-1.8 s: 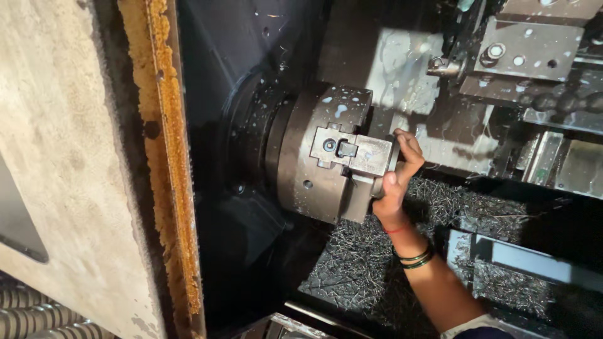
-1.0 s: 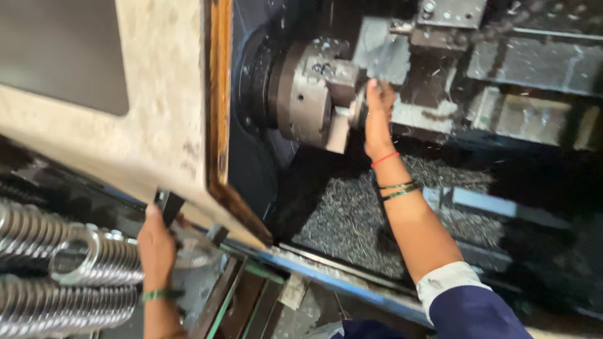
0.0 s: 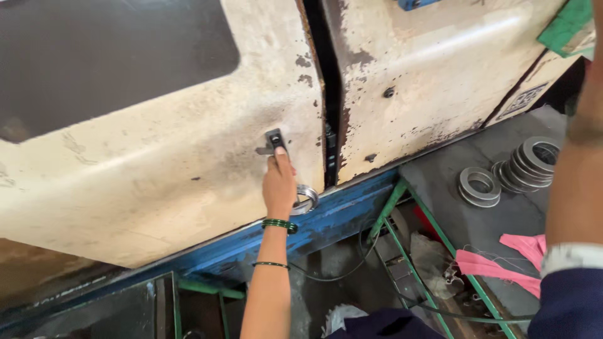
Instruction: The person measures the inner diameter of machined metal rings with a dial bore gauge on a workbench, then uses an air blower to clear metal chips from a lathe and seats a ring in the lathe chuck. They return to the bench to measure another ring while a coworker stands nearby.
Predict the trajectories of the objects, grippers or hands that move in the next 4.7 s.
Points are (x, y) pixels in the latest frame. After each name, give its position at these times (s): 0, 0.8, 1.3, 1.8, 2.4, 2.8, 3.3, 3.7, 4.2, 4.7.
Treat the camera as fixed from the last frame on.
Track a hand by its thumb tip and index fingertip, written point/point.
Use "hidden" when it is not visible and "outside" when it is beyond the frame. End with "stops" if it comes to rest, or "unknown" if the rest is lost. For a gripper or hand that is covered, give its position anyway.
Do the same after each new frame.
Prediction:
shiny machined metal ring: (302, 200) (311, 223) (314, 234) (339, 204) (335, 205) (339, 212) (335, 208) (330, 212) (309, 266) outside
cream sliding lathe door: (165, 127) (214, 165) stops
black air blow gun: hidden (585, 284) outside (441, 263) (437, 277) (436, 277) (437, 301) (451, 276) hidden hidden
left hand: (279, 151)/(288, 167) (294, 214)/(275, 220) (320, 221)/(312, 229) (328, 192)/(337, 189) (315, 193)/(331, 188) (315, 199)/(332, 201) (312, 199)/(328, 193) (310, 200)/(327, 195) (296, 261)/(302, 260) outside
right hand: (542, 10)/outside (552, 289)/outside (565, 291)/(574, 277) (437, 287)/(447, 270) (440, 301)/(448, 283) (439, 305)/(446, 285) (446, 314)/(450, 292) (451, 308)/(456, 287) (489, 237)/(495, 234) (326, 236)/(324, 228)

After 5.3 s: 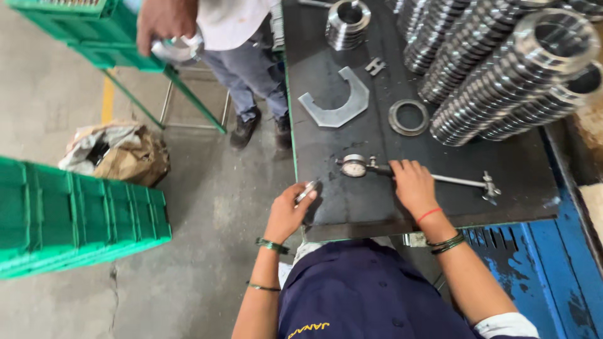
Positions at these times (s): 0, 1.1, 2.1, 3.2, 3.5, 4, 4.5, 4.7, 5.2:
shiny machined metal ring: (306, 193) (347, 169) (348, 170) (346, 170) (347, 170) (356, 165) stops
dial bore gauge: (415, 175) hidden (318, 160) (363, 148) (412, 161) (415, 171) (393, 166) (389, 161) (393, 134)
left hand: (313, 194)/(306, 187) (350, 193)/(334, 157) (351, 193)/(347, 166) (351, 192)/(346, 164) (344, 181)/(328, 157) (346, 153)/(352, 138) (357, 190)/(359, 160) stops
right hand: (394, 179)/(392, 162) (381, 172)/(384, 157) (365, 164)/(364, 152) (369, 155)/(368, 142) (395, 161)/(402, 145) (394, 169)/(397, 157) (382, 167)/(380, 158) (382, 165)/(378, 153) (383, 146)/(382, 130)

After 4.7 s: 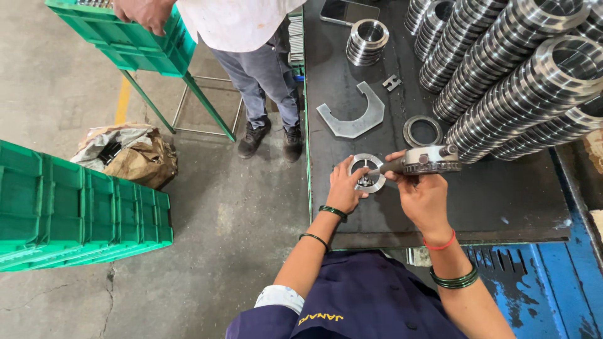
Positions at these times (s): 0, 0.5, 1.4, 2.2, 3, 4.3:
shiny machined metal ring: (367, 173) (366, 173) (366, 173) (294, 200) (318, 178) (358, 205)
dial bore gauge: hidden hidden (497, 152) (430, 123) (424, 167) (424, 167)
small H-shaped metal gauge: (391, 83) (391, 83) (391, 83) (391, 83) (389, 95) (391, 204)
left hand: (365, 197)/(368, 170) (365, 198)/(367, 169) (363, 197)/(361, 177) (291, 191)/(289, 205) (310, 168)/(309, 187) (368, 199)/(353, 209)
right hand: (396, 172)/(393, 160) (398, 154)/(398, 139) (449, 168)/(451, 150) (401, 156)/(403, 148) (389, 102)/(392, 94) (398, 206)/(392, 196)

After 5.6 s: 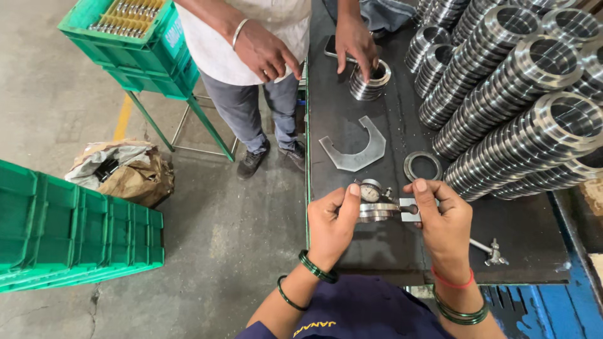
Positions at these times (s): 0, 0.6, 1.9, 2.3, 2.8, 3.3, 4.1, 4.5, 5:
shiny machined metal ring: (373, 212) (366, 209) (347, 201) (350, 202) (327, 194) (362, 215) (369, 218) (367, 219) (362, 230)
small H-shaped metal gauge: (411, 210) (435, 207) (385, 224) (388, 222) (440, 211) (379, 206) (404, 210) (402, 231) (403, 220)
left hand: (355, 187)/(346, 214) (340, 185)/(337, 213) (334, 194)/(359, 196) (356, 205)/(373, 202) (334, 186)/(352, 200) (351, 200)/(359, 235) (356, 215)/(353, 245) (347, 213)/(349, 248) (351, 197)/(346, 225)
right hand: (422, 183)/(411, 189) (446, 182)/(430, 186) (387, 216)/(384, 211) (392, 208)/(387, 207) (442, 212)/(440, 195) (374, 199)/(385, 195) (404, 191)/(402, 197) (402, 212)/(387, 206) (397, 206)/(393, 209)

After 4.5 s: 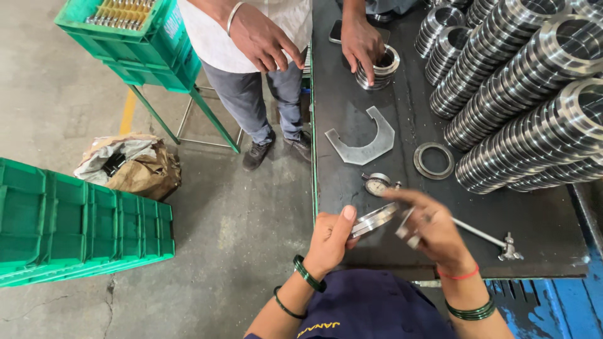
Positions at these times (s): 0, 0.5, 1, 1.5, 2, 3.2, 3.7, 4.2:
shiny machined metal ring: (373, 221) (368, 232) (361, 216) (357, 207) (329, 198) (368, 144) (299, 63) hidden
small H-shaped metal gauge: (411, 230) (412, 218) (409, 216) (389, 211) (375, 132) hidden hidden hidden
left hand: (353, 210)/(355, 244) (357, 193)/(352, 221) (324, 189)/(341, 219) (309, 188)/(324, 214) (294, 192)/(308, 217) (329, 155)/(351, 159) (299, 208)/(305, 206) (325, 219)/(314, 215)
right hand: (411, 208)/(395, 202) (405, 202)/(401, 204) (417, 196)/(406, 205) (402, 194)/(390, 203) (383, 131)/(377, 128) (384, 182)/(377, 169) (352, 123)/(358, 101) (434, 241)/(436, 235)

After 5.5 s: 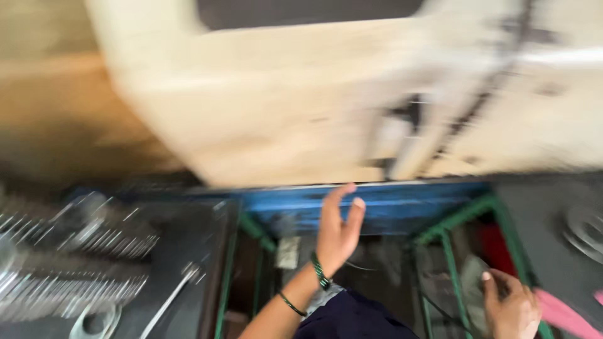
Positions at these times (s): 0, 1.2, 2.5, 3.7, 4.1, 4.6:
pink cloth rag: (565, 315) (565, 315) (565, 315) outside outside outside
left hand: (356, 203)/(346, 188) (381, 113)/(383, 135) (384, 112)/(384, 134) (375, 111)/(378, 132) stops
right hand: (484, 275)/(492, 276) outside outside outside outside outside

